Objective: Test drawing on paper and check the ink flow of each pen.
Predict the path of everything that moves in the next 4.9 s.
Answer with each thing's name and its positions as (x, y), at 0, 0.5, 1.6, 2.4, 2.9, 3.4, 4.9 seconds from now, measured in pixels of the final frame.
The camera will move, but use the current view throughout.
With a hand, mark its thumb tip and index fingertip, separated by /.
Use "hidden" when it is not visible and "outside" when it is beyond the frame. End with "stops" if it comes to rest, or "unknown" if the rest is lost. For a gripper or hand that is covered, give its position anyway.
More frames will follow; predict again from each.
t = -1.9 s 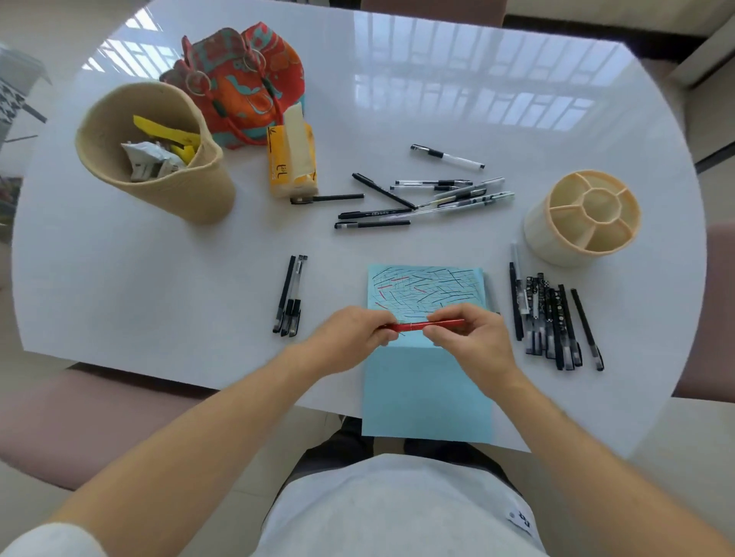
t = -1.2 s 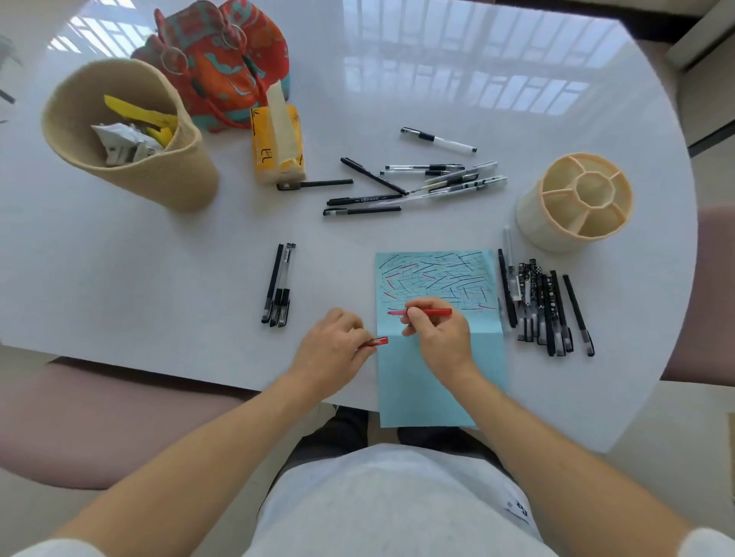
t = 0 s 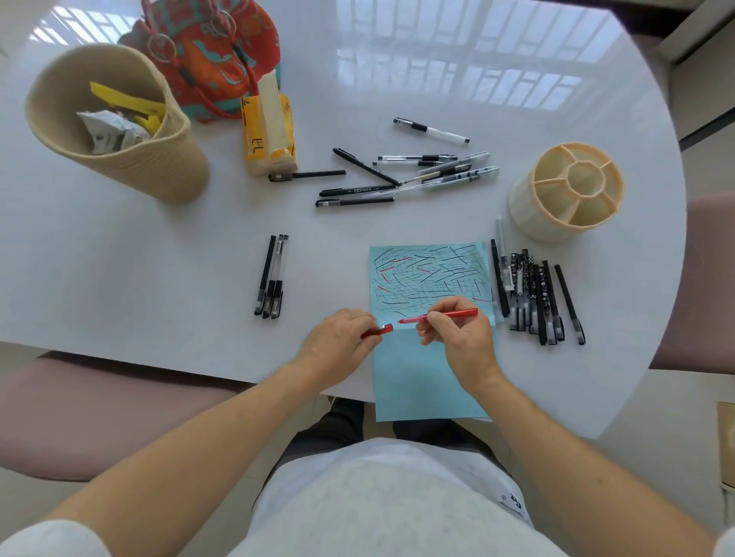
blue paper sheet: (431, 333) (431, 333) (401, 326) stops
red pen: (439, 316) (426, 321) (477, 287) stops
slim black pen: (355, 202) (355, 202) (355, 202) (354, 211) (399, 322) (459, 303) (424, 323)
left hand: (378, 335)/(375, 328) (395, 333)/(386, 334) (347, 346)/(340, 293) (348, 343)/(344, 292) (369, 327)/(375, 314) (325, 331)/(321, 329) (384, 335)/(383, 336)
right hand: (431, 316)/(431, 315) (418, 317)/(417, 320) (472, 275)/(478, 264) (371, 216)/(372, 215) (405, 327)/(408, 318) (450, 296)/(439, 304) (410, 322)/(410, 328)

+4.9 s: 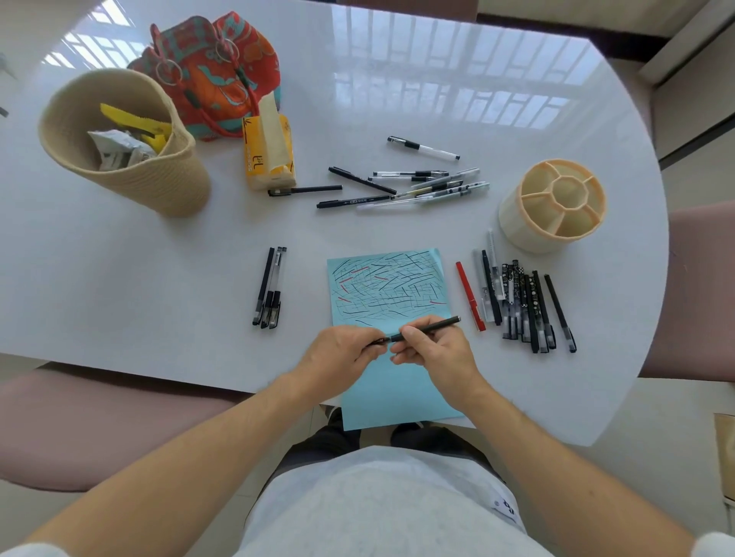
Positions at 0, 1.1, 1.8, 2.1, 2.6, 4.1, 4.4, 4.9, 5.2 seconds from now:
slim black pen: (418, 331) (280, 289) stops
translucent white pen: (388, 203) (387, 216) (420, 341) (435, 323) (415, 313) (345, 279) (292, 283) (292, 295) (292, 295)
pale green pen: (450, 193) (450, 193) (450, 193) (450, 193) (450, 193) (450, 193) (454, 212) (428, 213) (422, 292)
left hand: (379, 343)/(378, 345) (294, 317)/(271, 349) (386, 346)/(380, 360) (381, 330)/(370, 336) (367, 353)/(360, 354) (328, 306)/(312, 331) (291, 309)/(276, 340) (313, 313)/(293, 338) (385, 310)/(389, 294)
right hand: (405, 330)/(404, 335) (394, 213)/(397, 211) (416, 339)/(408, 340) (434, 316)/(422, 322) (402, 311)/(394, 308) (408, 251)/(404, 259) (477, 220)/(462, 204) (433, 222)/(431, 217) (415, 296)/(416, 295)

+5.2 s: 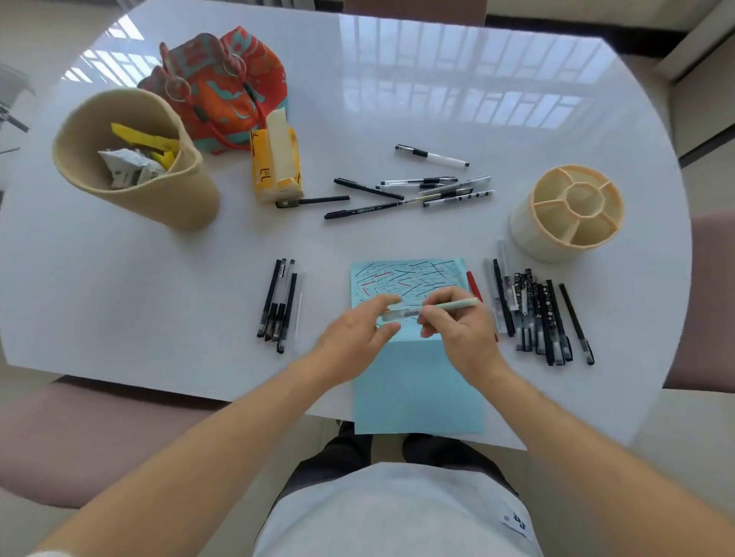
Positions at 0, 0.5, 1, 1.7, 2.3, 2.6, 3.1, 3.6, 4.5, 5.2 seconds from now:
blue paper sheet: (416, 345) (416, 345) (416, 345) (416, 345) (416, 345) (414, 344) (401, 345) stops
pale green pen: (432, 309) (502, 328) (437, 335) (451, 341) (446, 326) (482, 294) (466, 307) stops
white pen with black dots: (458, 199) (458, 199) (458, 199) (458, 199) (458, 199) (458, 199) (458, 199) (453, 210) (431, 347) (455, 340)
left hand: (394, 324)/(398, 307) (373, 339)/(366, 340) (388, 355)/(384, 351) (398, 350)/(395, 349) (417, 349)/(409, 347) (385, 347)/(386, 309) (359, 357)/(363, 315) (354, 361)/(362, 317) (394, 351)/(396, 354) (378, 354)/(377, 349)
right hand: (425, 309)/(426, 309) (478, 323)/(477, 324) (426, 333)/(418, 328) (434, 339)/(434, 338) (436, 321)/(433, 322) (471, 297)/(475, 300) (471, 269)/(477, 257) (470, 213)/(461, 206) (432, 351)/(434, 339) (441, 332)/(432, 329)

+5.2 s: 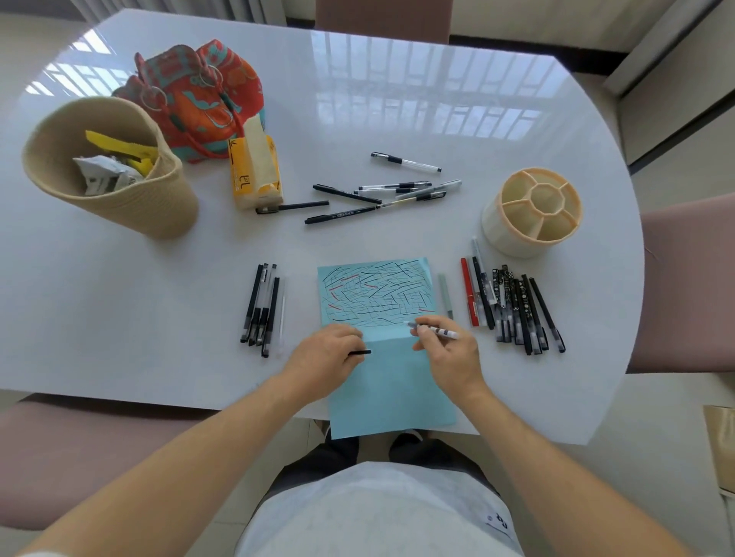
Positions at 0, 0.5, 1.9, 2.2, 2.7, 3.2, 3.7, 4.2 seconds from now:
white pen with black dots: (435, 331) (406, 334) (459, 297) (461, 300) (443, 296) stops
beige pen with black grip: (412, 200) (412, 200) (412, 200) (412, 200) (412, 200) (397, 217) (416, 317) (447, 306)
left hand: (362, 353)/(361, 349) (360, 356)/(360, 353) (371, 338)/(373, 317) (347, 358)/(347, 322) (344, 357)/(348, 318) (335, 360)/(347, 321) (383, 337)/(391, 323) (330, 354)/(331, 351)
right hand: (422, 327)/(414, 324) (399, 332)/(393, 325) (452, 299)/(448, 301) (457, 301)/(460, 288) (430, 227)/(426, 219) (414, 223)/(408, 216) (409, 321)/(407, 320) (439, 308)/(435, 307)

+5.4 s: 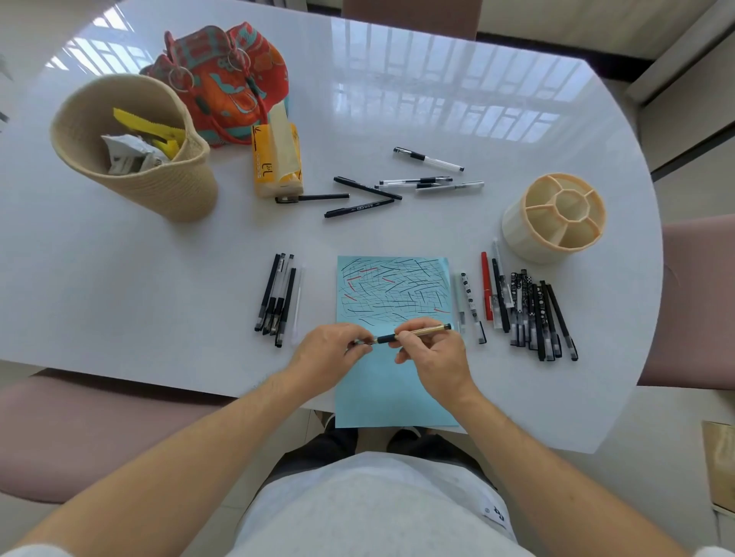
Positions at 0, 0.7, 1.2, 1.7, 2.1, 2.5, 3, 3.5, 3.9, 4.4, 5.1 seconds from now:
beige pen with black grip: (411, 334) (391, 316) (318, 288) (294, 293) (292, 302) stops
black pen with white lettering: (359, 208) (359, 208) (359, 208) (354, 211) (388, 288) (420, 334) (447, 328) (463, 329) (462, 333) (444, 333) (492, 301)
left hand: (367, 344)/(371, 339) (358, 331)/(354, 336) (313, 311)/(301, 326) (300, 312)/(276, 338) (350, 305)/(346, 277) (385, 344)/(377, 348) (384, 347)/(383, 341) (382, 348)/(380, 344) (388, 342)/(387, 333) (399, 343)/(398, 347) (379, 335)/(379, 311)
right hand: (402, 335)/(397, 336) (382, 316)/(379, 320) (377, 224)/(374, 221) (363, 208)/(365, 208) (392, 296)/(391, 290) (413, 332)/(405, 335) (436, 331)/(432, 322) (454, 333)/(447, 330) (449, 336)/(448, 334) (427, 334)/(424, 336) (479, 294)/(486, 289)

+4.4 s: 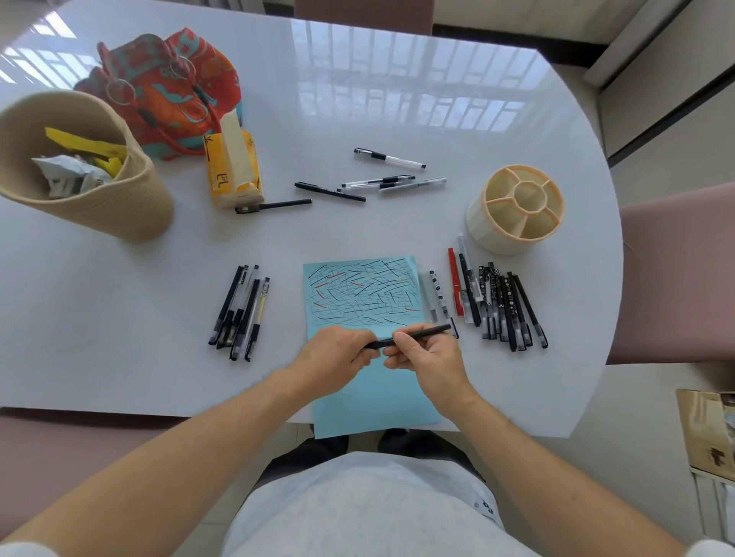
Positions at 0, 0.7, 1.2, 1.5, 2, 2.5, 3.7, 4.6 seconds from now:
black pen with white lettering: (408, 336) (454, 300) (444, 297) stops
grey pen: (413, 185) (413, 185) (413, 185) (408, 191) (424, 251) (414, 333) (447, 328) (411, 340)
left hand: (370, 347)/(369, 351) (350, 341)/(349, 316) (330, 352)/(336, 326) (321, 352)/(336, 323) (345, 325)/(349, 299) (375, 343)/(369, 346) (366, 361)/(358, 360) (372, 352)/(368, 350)
right hand: (397, 336)/(394, 339) (448, 290)/(454, 285) (429, 219)/(429, 213) (429, 195)/(417, 187) (410, 262)/(410, 258) (402, 333)/(395, 335) (434, 328)/(425, 330) (399, 340)/(396, 341)

